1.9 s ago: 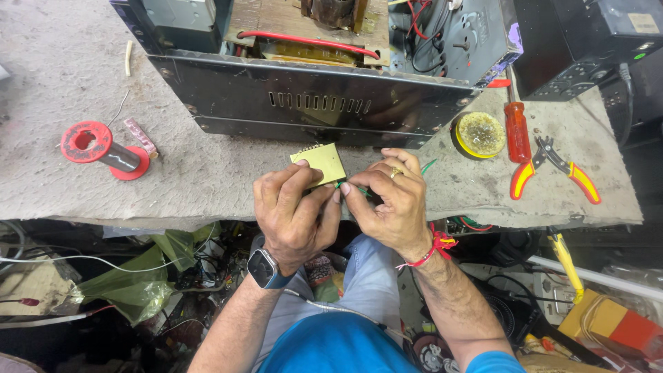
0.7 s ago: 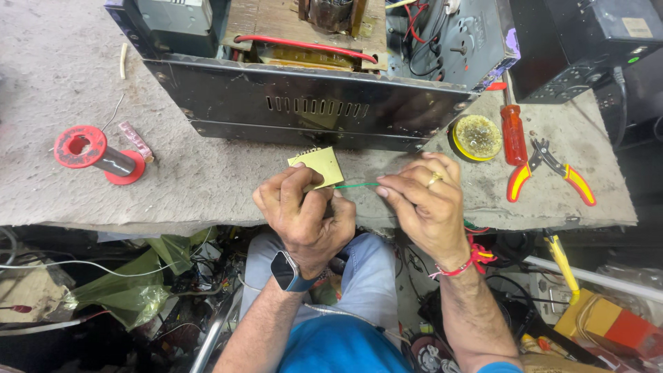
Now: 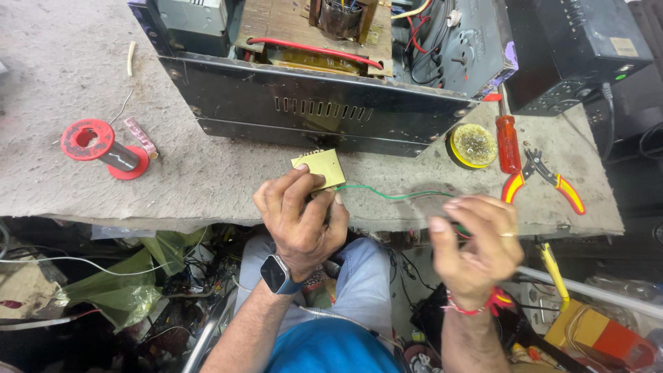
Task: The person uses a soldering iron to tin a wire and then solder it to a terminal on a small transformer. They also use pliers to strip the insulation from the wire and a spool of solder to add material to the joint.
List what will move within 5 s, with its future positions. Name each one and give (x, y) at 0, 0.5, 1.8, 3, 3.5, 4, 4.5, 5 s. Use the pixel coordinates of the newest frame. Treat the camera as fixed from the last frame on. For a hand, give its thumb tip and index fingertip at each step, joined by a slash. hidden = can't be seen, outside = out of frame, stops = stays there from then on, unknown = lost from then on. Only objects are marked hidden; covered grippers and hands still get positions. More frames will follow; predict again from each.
thin green wire: (395, 197) (357, 191) (419, 214) (418, 214) (418, 213) (389, 225) stops
left hand: (334, 199)/(331, 194) (326, 211)/(316, 192) (327, 204)/(320, 164) (323, 204)/(322, 166) (323, 203)/(322, 166) (323, 220)/(310, 165) (325, 210)/(312, 209) (325, 202)/(320, 204)
right hand: (435, 212)/(450, 204) (355, 200)/(363, 188) (342, 217)/(331, 205) (342, 217)/(332, 197) (341, 220)/(333, 196) (358, 222)/(365, 206) (443, 229)/(452, 225) (483, 231)/(493, 227)

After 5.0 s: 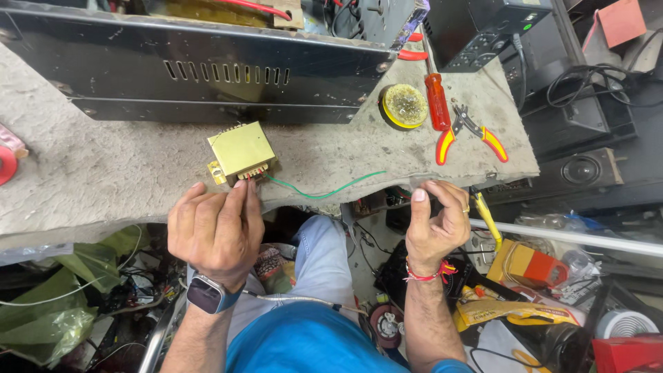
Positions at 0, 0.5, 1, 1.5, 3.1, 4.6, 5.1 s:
left hand: (251, 180)/(244, 183) (253, 177)/(245, 180) (268, 202)/(262, 201) (307, 222)/(305, 189) (200, 137)/(190, 120) unknown
right hand: (418, 189)/(427, 184) (408, 185)/(417, 179) (356, 187)/(359, 176) (349, 215)/(356, 203) unknown

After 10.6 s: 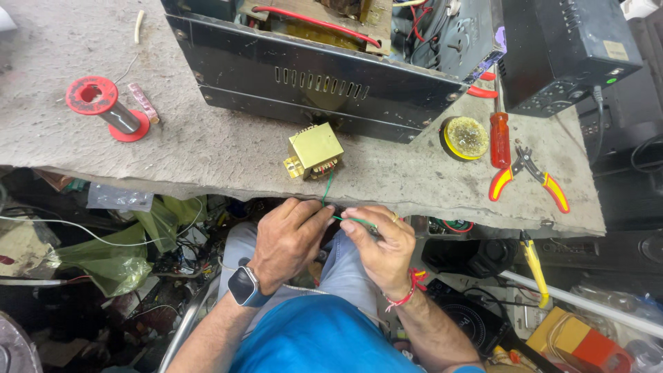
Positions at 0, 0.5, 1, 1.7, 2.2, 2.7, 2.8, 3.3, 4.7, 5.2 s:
thin green wire: (336, 217) (324, 190) (315, 195) (315, 194) (311, 201) (315, 200) (315, 199) (328, 193) stops
red and yellow wire stripper pliers: (526, 169) (526, 169) (525, 163) (378, 247) (368, 251) (371, 253) (371, 252) (368, 245) (374, 248) (376, 248)
left hand: (323, 227)/(330, 205) (318, 212)/(315, 195) (331, 225)/(331, 214) (337, 221)/(338, 209) (343, 228)/(343, 216) (347, 228)/(348, 218) (347, 227)/(348, 217) (352, 219)/(350, 217) (354, 225)/(357, 211) (356, 219)/(356, 213)
right hand: (346, 224)/(351, 211) (325, 207)/(327, 199) (480, 175)/(571, 149) (371, 265)/(375, 213) (359, 277)/(357, 222) (364, 282)/(357, 224) (365, 280)/(358, 223) (359, 286)/(356, 223) (370, 273)/(366, 219) (369, 285)/(364, 226)

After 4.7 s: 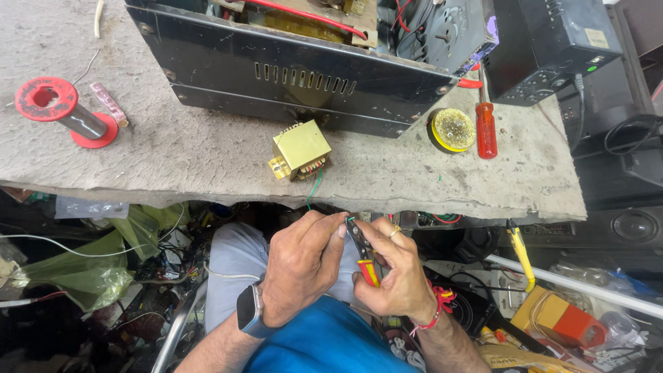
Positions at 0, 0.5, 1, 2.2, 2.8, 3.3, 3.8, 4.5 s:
thin green wire: (310, 197) (313, 195) (305, 188) (297, 201) (297, 197) (297, 199) (301, 188) (299, 189)
red and yellow wire stripper pliers: (364, 250) (366, 250) (553, 168) (505, 158) stops
left hand: (343, 229)/(346, 214) (345, 223)/(345, 217) (312, 214)/(315, 197) (297, 185)/(289, 177) (296, 185)/(287, 176) (297, 184)/(288, 175) stops
right hand: (361, 275)/(354, 220) (360, 288)/(353, 228) (512, 177)/(563, 150) (315, 177)/(323, 173) (312, 176)/(313, 172) (312, 175)/(316, 170) (316, 172)/(314, 178) (318, 179)/(321, 170)

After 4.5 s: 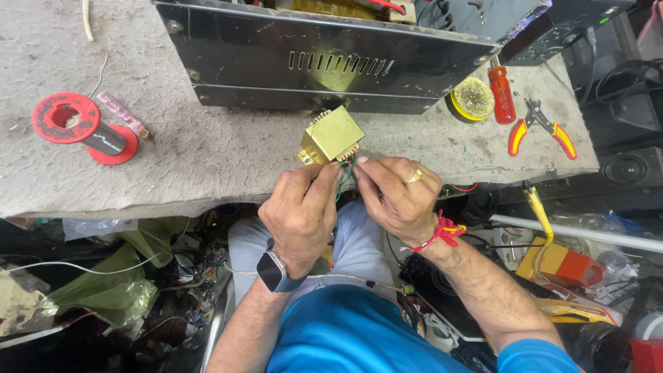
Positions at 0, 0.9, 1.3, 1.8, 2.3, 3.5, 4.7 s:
right hand: (359, 167)/(366, 157) (352, 161)/(355, 158) (360, 169)/(367, 159) (354, 165)/(353, 159) stops

